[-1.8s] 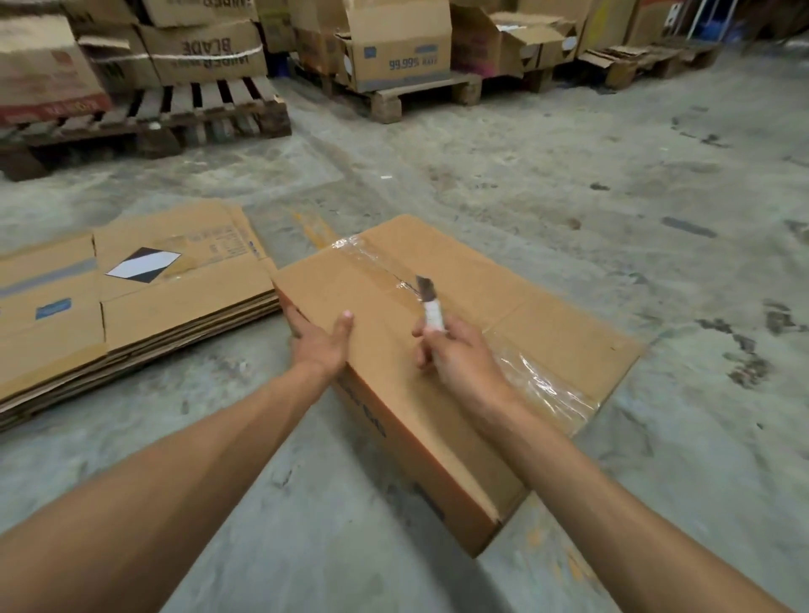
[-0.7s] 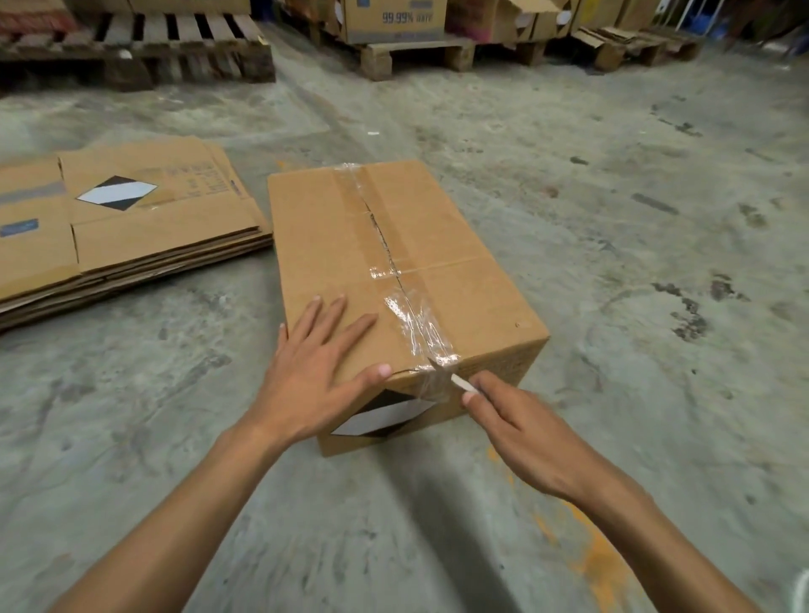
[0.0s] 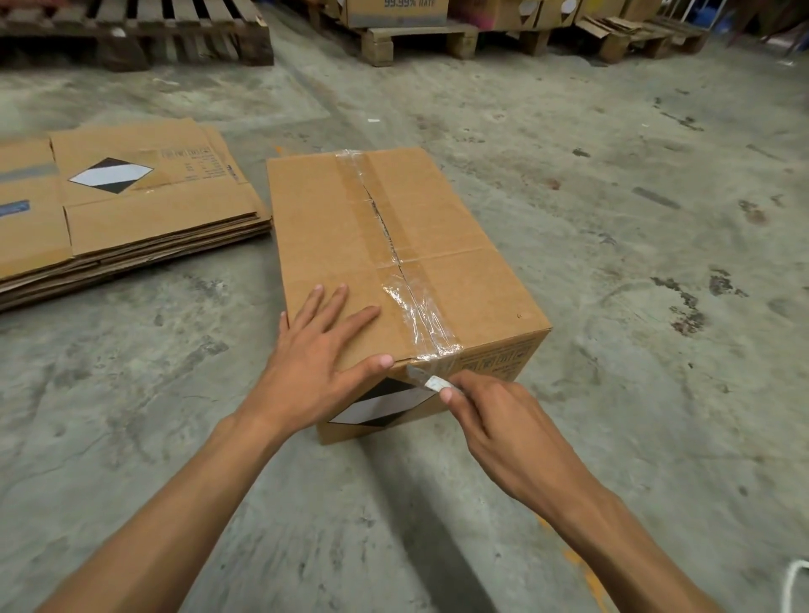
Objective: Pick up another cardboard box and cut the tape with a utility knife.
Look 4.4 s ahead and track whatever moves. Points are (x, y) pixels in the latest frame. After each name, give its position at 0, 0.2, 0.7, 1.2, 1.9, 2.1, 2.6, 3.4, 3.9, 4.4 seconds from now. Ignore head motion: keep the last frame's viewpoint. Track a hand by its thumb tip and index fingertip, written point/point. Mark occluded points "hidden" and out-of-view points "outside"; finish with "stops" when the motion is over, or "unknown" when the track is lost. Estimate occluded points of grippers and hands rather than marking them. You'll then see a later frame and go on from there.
white-handled utility knife: (441, 386) (435, 384) (440, 377) (447, 368) (471, 369) (471, 366) (469, 357) (478, 368) (471, 363) (479, 363)
left hand: (389, 355)/(376, 301) (389, 353)/(377, 303) (389, 351)/(375, 307) (386, 348)/(374, 307) (386, 349)/(375, 311) (385, 349)/(375, 311) (388, 344)/(376, 310) (443, 340)/(396, 311) (436, 342)/(394, 323) (435, 338)/(392, 317)
right hand: (441, 385)/(452, 413) (435, 381)/(449, 412) (435, 370)/(442, 383) (444, 361)/(449, 376) (468, 366)/(477, 387) (470, 362)/(476, 375) (469, 352)/(474, 382) (479, 364)/(486, 390) (468, 360)/(479, 378) (481, 357)/(497, 383)

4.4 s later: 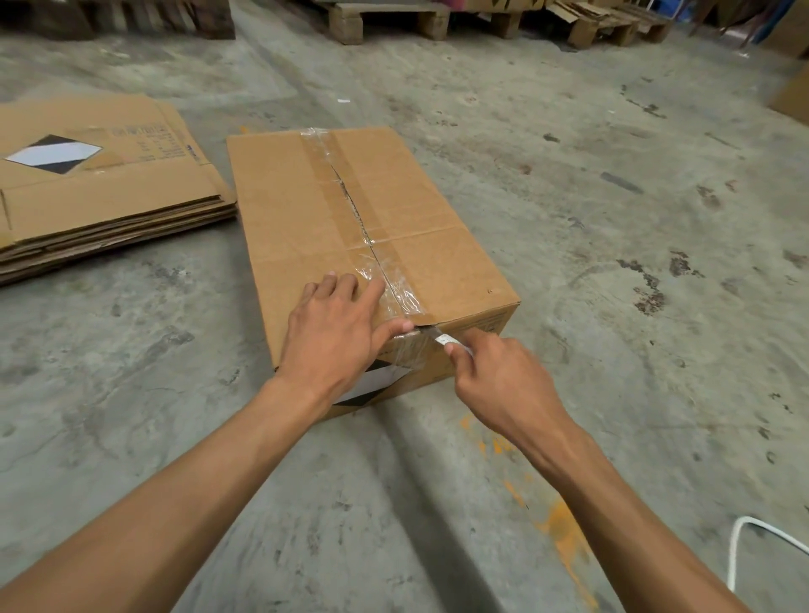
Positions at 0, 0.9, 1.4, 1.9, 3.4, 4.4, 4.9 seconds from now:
white-handled utility knife: (451, 344) (467, 360) (439, 344) (424, 354) (388, 262) (399, 293) (388, 233)
left hand: (407, 320)/(364, 301) (408, 318)/(365, 302) (402, 309)/(367, 301) (371, 285)/(366, 283) (351, 275)/(357, 265) (353, 278)/(353, 267) (345, 251)/(339, 231)
right hand: (453, 339)/(469, 363) (478, 351)/(456, 386) (449, 328)/(428, 348) (425, 335)/(411, 359) (398, 266)/(401, 273) (406, 295)/(413, 293) (394, 233)/(409, 256)

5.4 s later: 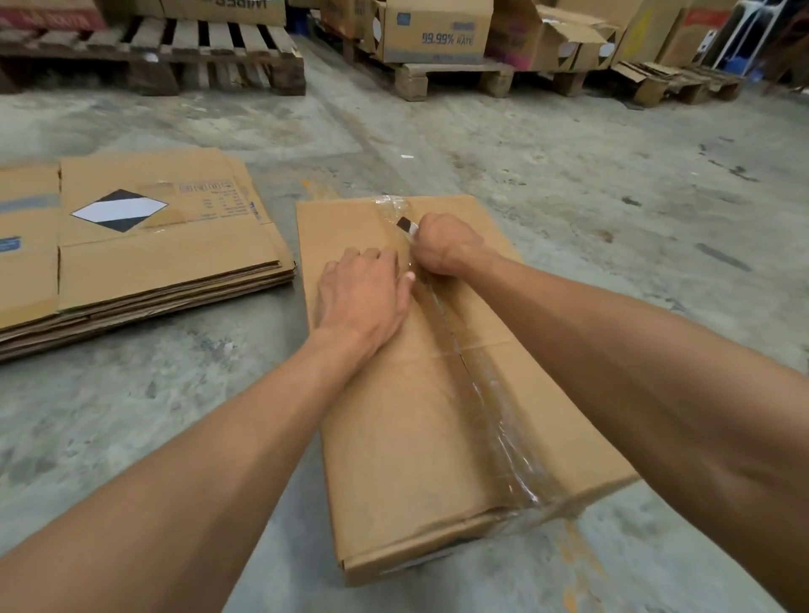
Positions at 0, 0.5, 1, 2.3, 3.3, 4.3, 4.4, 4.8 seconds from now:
brown cardboard box with orange stripe: (442, 367) (446, 366) (451, 365) (445, 369) (445, 372) (453, 370) (453, 371) (457, 379)
white-handled utility knife: (412, 230) (406, 222) (416, 253) (446, 308) (475, 371) (547, 515) (546, 517) (559, 530)
left hand: (408, 268)/(389, 273) (387, 275)/(391, 261) (387, 272)/(387, 269) (420, 277)/(412, 266) (451, 307)/(429, 271) (484, 347)/(456, 295) (485, 346)/(455, 295) (497, 372)/(482, 341)
right hand: (422, 238)/(423, 241) (416, 225)/(420, 222) (424, 252)/(433, 246) (454, 311)/(461, 317) (467, 374)/(487, 386) (551, 511)/(561, 531) (547, 513)/(567, 546) (548, 509)/(563, 565)

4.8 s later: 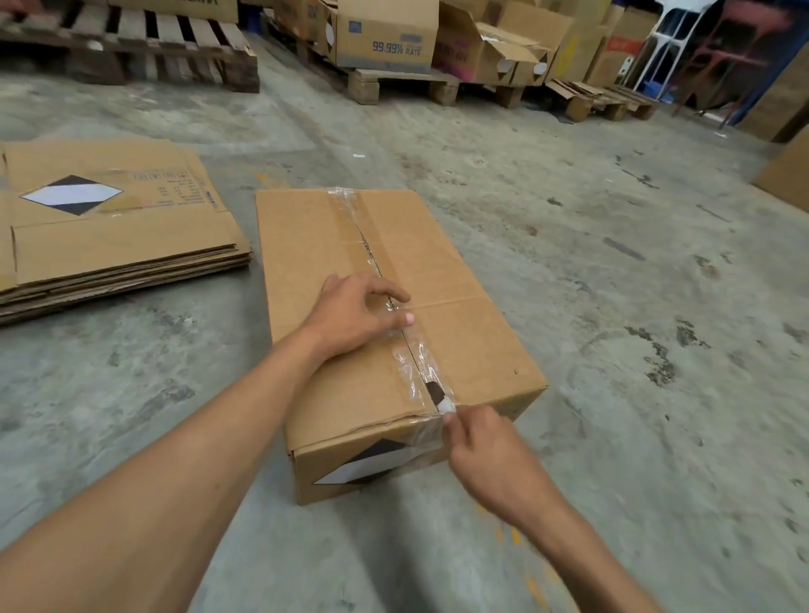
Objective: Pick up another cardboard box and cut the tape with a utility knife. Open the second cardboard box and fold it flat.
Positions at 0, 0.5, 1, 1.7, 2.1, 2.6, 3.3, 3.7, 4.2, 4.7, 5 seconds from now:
brown cardboard box with orange stripe: (388, 329) (391, 333) (391, 342) (396, 346) (391, 344) (419, 334) (449, 298) (488, 296) (438, 305) (439, 304) (460, 308)
white-handled utility knife: (445, 406) (457, 434) (373, 580) (388, 570) stops
left hand: (417, 320)/(409, 300) (412, 334)/(412, 315) (422, 465)/(416, 342) (423, 421)/(396, 411) (411, 394)/(386, 401) (488, 324)/(465, 323) (418, 163)/(443, 223) (271, 268)/(296, 292) (237, 303)/(274, 318) (225, 310)/(247, 311) (218, 306)/(236, 314)
right hand: (449, 410)/(456, 444) (463, 436)/(463, 477) (387, 551)/(397, 548) (458, 414)/(451, 376) (486, 368)/(483, 355) (588, 276)/(573, 316) (721, 212)/(726, 199) (402, 195)/(433, 162) (593, 380)/(584, 387) (539, 337)/(556, 351) (563, 331)/(556, 345)

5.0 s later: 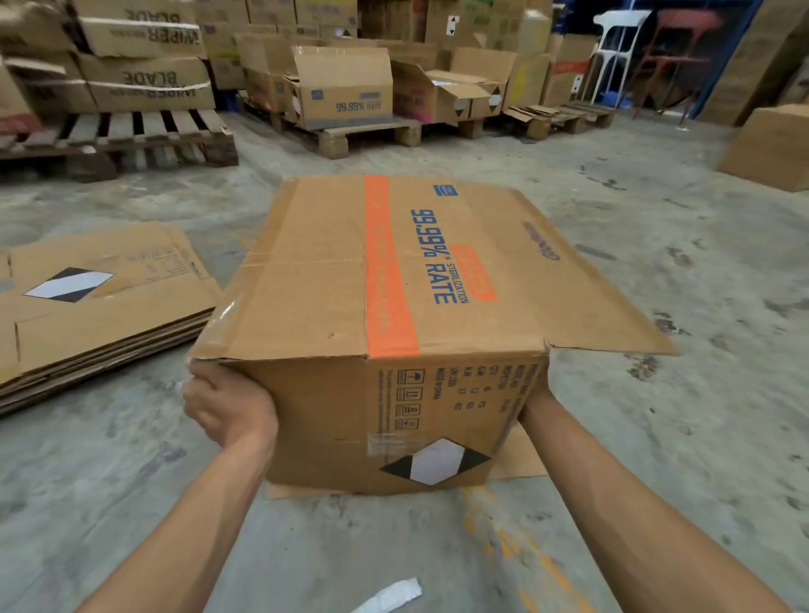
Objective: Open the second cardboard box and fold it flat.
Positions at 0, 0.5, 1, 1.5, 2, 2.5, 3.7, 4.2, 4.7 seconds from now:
brown cardboard box with orange stripe: (411, 335) (433, 335) (432, 340) (453, 322) (469, 328) (429, 305) hidden (387, 319) (377, 368)
left hand: (183, 367)/(207, 371) (174, 375)/(214, 392) (254, 273)/(294, 288) (308, 243)/(332, 260) (310, 226)/(332, 253) (415, 254)/(420, 266) unknown
right hand: (519, 341)/(510, 355) (678, 404)/(642, 410) (383, 321)/(404, 266) (423, 295)/(424, 292) (439, 360)/(383, 340) (515, 292)/(490, 257) unknown

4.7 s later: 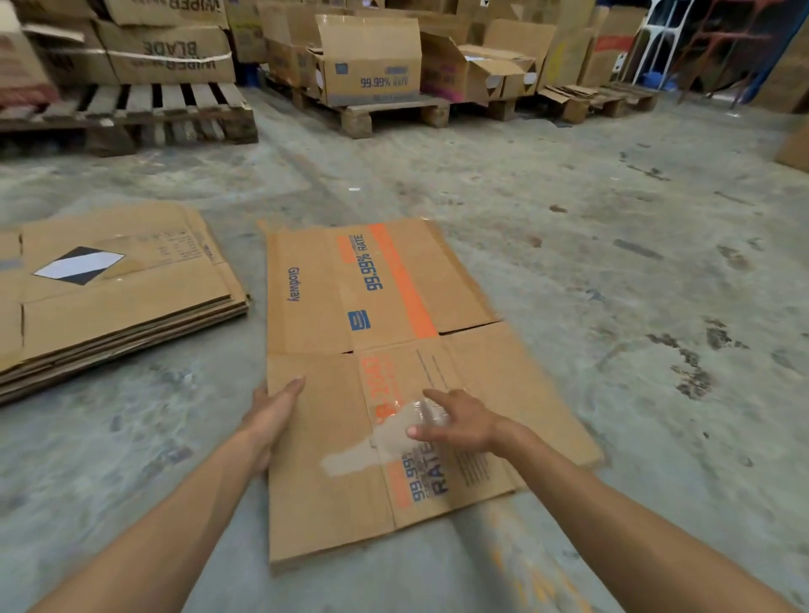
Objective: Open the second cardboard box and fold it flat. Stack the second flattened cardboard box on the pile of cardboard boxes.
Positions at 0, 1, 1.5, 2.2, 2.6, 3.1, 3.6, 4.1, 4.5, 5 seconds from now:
brown cardboard box with orange stripe: (398, 373) (518, 400) (462, 418) (429, 455) (432, 436) (425, 436) (437, 436) (441, 430) (450, 403) (468, 381)
left hand: (302, 371)/(287, 389) (329, 344)/(321, 390) (261, 440)/(251, 452) (316, 495)/(294, 495) (404, 437)/(384, 397) (398, 399)/(382, 362) (392, 443)/(378, 397) outside/(350, 479) (321, 590)/(362, 441) (345, 450)/(348, 422)
right hand: (404, 429)/(427, 392) (673, 551)/(624, 497) (555, 536)/(527, 476) (516, 611)/(513, 550) (462, 439)/(472, 395) (532, 399)/(548, 372) (504, 561)/(480, 450) (539, 563)/(516, 515) (562, 443)/(542, 423) (555, 432)/(530, 395)

